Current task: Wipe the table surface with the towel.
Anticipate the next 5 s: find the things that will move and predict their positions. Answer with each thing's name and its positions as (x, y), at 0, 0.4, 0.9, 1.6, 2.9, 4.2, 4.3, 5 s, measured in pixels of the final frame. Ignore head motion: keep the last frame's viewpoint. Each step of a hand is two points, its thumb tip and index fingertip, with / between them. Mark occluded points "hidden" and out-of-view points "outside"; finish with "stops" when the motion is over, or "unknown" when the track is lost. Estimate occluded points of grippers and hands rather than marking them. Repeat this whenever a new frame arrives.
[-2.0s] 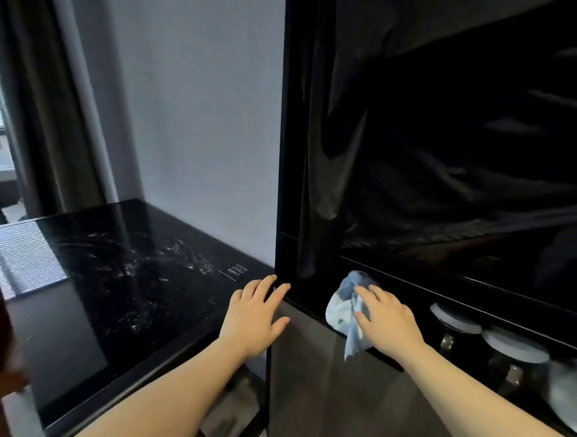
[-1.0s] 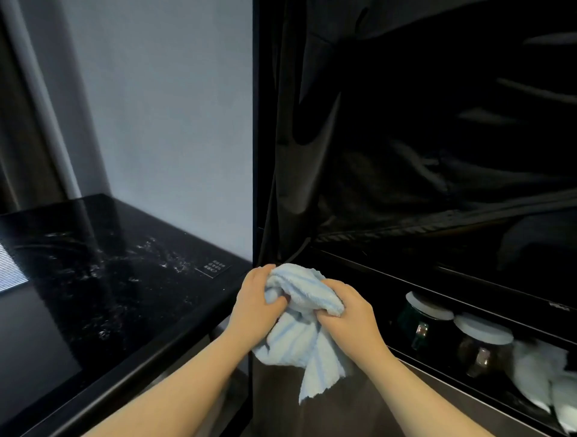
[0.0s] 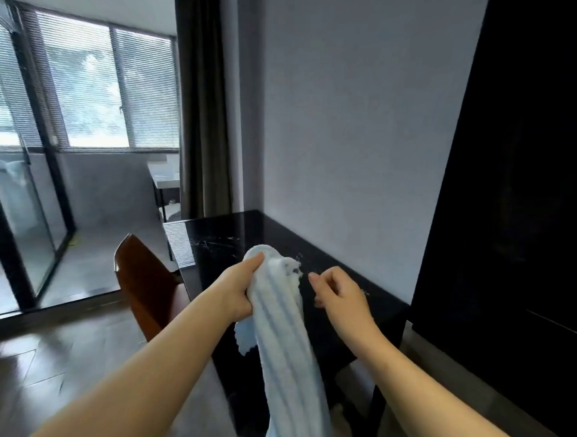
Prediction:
light blue striped towel: (281, 333) (244, 267) (228, 255) (213, 257) (248, 256) (264, 309) (290, 304) (382, 308)
left hand: (267, 254)/(280, 273) (242, 232)/(241, 240) (213, 215)/(232, 232) (192, 213)/(201, 197) (236, 204)/(245, 201) (276, 269)/(272, 274) (285, 267)/(283, 269) (328, 314)/(321, 292)
right hand: (304, 275)/(314, 288) (256, 211)/(248, 210) (256, 189)/(251, 195) (253, 211)/(251, 198) (270, 190)/(269, 192) (264, 284)/(283, 261) (292, 281)/(313, 261) (369, 304)/(379, 289)

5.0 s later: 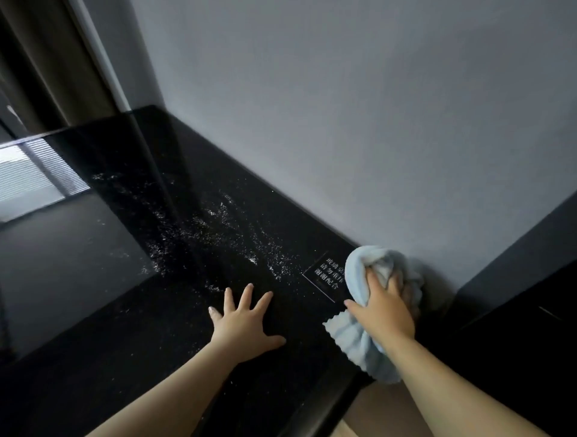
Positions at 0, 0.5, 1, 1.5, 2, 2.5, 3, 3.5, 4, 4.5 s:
light blue striped towel: (374, 306) (372, 301) (366, 322) (350, 306) (327, 309) (333, 289) (358, 287) (379, 301) (355, 333) (339, 348)
left hand: (284, 338)/(269, 286) (285, 338)/(270, 286) (283, 338)/(268, 287) (282, 341)/(250, 279) (279, 342)/(247, 283) (277, 343)/(248, 282) (277, 343)/(248, 281) (278, 343)/(248, 282) (272, 345)/(251, 292) (271, 365)/(253, 308)
right hand: (353, 301)/(367, 267) (342, 292)/(359, 284) (342, 302)/(353, 270) (320, 305)/(318, 295) (296, 306)/(296, 302) (305, 280)/(305, 274) (329, 260)/(331, 254) (370, 288)/(374, 281) (338, 331)/(339, 316) (326, 349)/(324, 336)

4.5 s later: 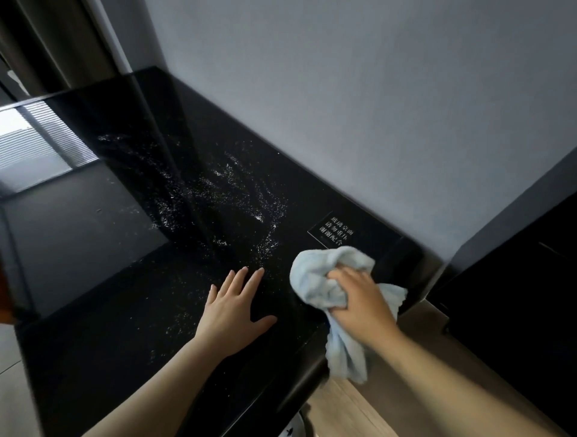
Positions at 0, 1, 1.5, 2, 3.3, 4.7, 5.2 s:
light blue striped towel: (341, 297) (350, 291) (315, 331) (216, 421) (221, 423) outside outside
left hand: (276, 312)/(259, 260) (240, 327)/(220, 280) (174, 360)/(153, 308) (126, 417)/(118, 348) (106, 425)/(118, 356) (41, 369)/(75, 334) (72, 361)/(103, 323)
right hand: (329, 298)/(326, 286) (333, 280)/(343, 261) (294, 308)/(304, 287) (188, 383)/(201, 357) (190, 401)/(203, 365) outside/(69, 405) (142, 424)/(162, 413)

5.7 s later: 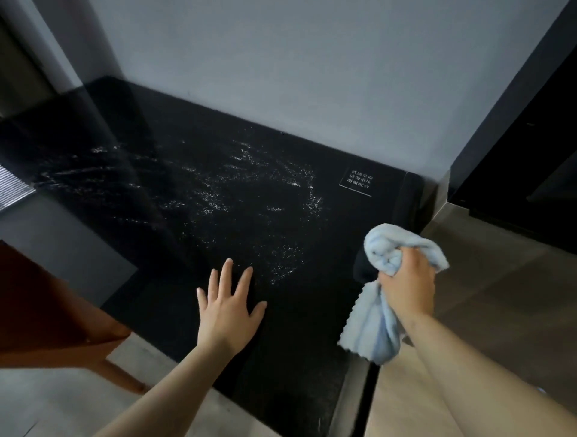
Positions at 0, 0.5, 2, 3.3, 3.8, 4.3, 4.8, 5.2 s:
light blue striped towel: (389, 288) (391, 247) (363, 219) (349, 188) (351, 215) (350, 225) (351, 240) (368, 219)
left hand: (264, 296)/(247, 261) (268, 295)/(224, 274) (270, 296)/(216, 268) (270, 296)/(216, 267) (269, 294)/(214, 267) (267, 293)/(215, 268) (267, 291)/(218, 266) (267, 290)/(220, 268)
right hand: (392, 268)/(396, 262) (376, 258)/(389, 231) (339, 207)/(330, 197) (330, 183)/(328, 166) (329, 220)/(323, 194) (327, 227)/(320, 199) (326, 252)/(319, 219) (344, 216)/(345, 188)

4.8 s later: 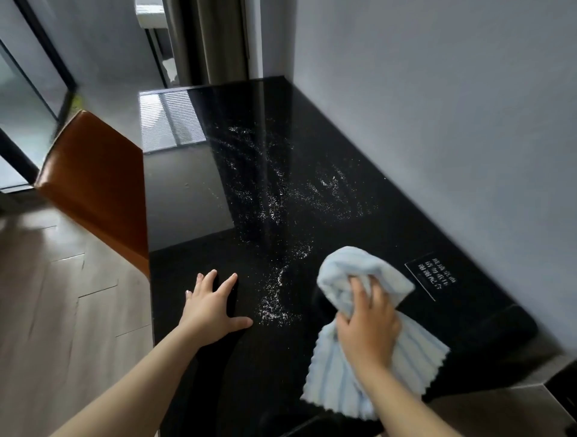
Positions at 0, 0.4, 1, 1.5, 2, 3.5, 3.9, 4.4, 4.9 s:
light blue striped towel: (368, 332) (408, 323) (393, 311) (385, 318) (385, 313) (208, 390) (219, 397) (173, 356) (165, 330)
left hand: (253, 315)/(233, 265) (252, 314)/(233, 268) (251, 316)/(233, 269) (251, 316)/(233, 270) (248, 316)/(233, 271) (177, 293)/(198, 270) (169, 284)/(194, 260) (161, 261)/(184, 245) (153, 258)/(180, 249)
right hand: (334, 322)/(348, 285) (382, 301)/(403, 273) (351, 265)/(368, 250) (344, 281)/(357, 256) (353, 275)/(367, 248) (174, 370)/(197, 330) (222, 343)/(255, 318) (155, 330)/(184, 306) (155, 313)/(178, 293)

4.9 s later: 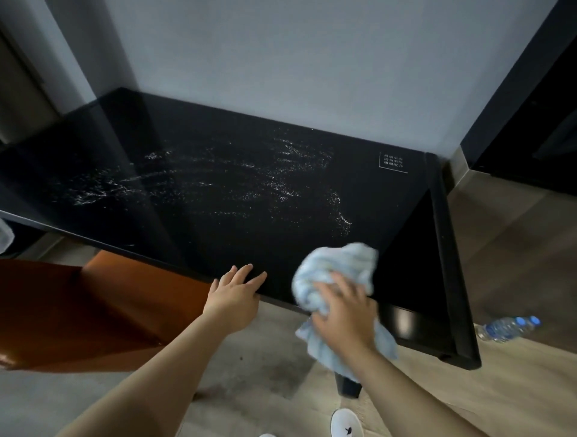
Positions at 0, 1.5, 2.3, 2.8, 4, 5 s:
light blue striped towel: (341, 306) (370, 281) (418, 218) (420, 221) (353, 240) (362, 228)
left hand: (257, 289)/(265, 265) (282, 259)/(279, 232) (310, 236)/(286, 212) (311, 244)/(290, 213) (305, 247)/(296, 219) (283, 250)/(278, 221)
right hand: (318, 309)/(314, 283) (354, 277)/(356, 248) (410, 202)/(418, 184) (410, 207)/(418, 192) (336, 243)/(320, 223) (350, 220)/(353, 205)

